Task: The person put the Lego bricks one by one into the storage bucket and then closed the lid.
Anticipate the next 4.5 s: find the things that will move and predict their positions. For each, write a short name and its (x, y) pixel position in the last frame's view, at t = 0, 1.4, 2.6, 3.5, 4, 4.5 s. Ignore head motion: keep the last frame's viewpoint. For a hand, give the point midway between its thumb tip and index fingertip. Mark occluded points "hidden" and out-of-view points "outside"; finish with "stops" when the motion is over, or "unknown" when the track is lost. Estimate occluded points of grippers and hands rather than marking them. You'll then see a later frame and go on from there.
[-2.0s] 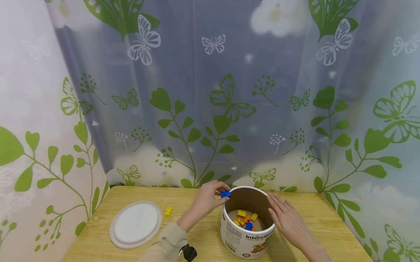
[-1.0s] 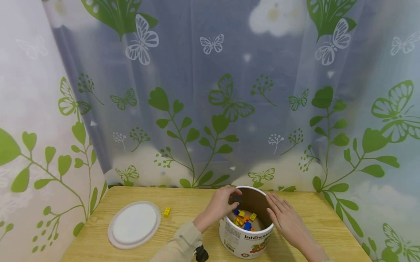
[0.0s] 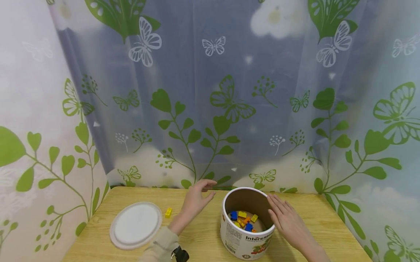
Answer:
yellow Lego brick: (169, 213) (170, 211) (197, 197) (232, 195) (240, 198) (241, 224)
left hand: (216, 185) (174, 207) (200, 194) (233, 193) (241, 195) (240, 192)

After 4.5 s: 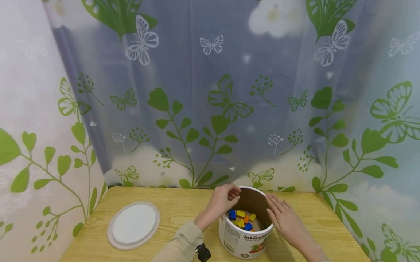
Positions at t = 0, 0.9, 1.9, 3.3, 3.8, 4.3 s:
round white bucket lid: (133, 225) (133, 225) (133, 225) (135, 224) (148, 225) (155, 226)
left hand: (239, 191) (228, 188) (159, 186) (118, 214) (130, 216) (136, 217)
right hand: (263, 200) (258, 195) (202, 193) (178, 217) (178, 218) (182, 217)

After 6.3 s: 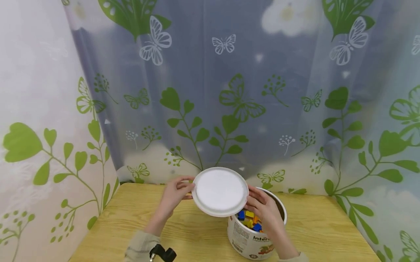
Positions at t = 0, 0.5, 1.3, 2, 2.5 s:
round white bucket lid: (220, 191) (236, 197) (242, 186) (244, 184) (248, 193)
left hand: (196, 179) (211, 182) (213, 176) (217, 173) (221, 180)
right hand: (245, 187) (261, 192) (268, 185) (269, 181) (271, 187)

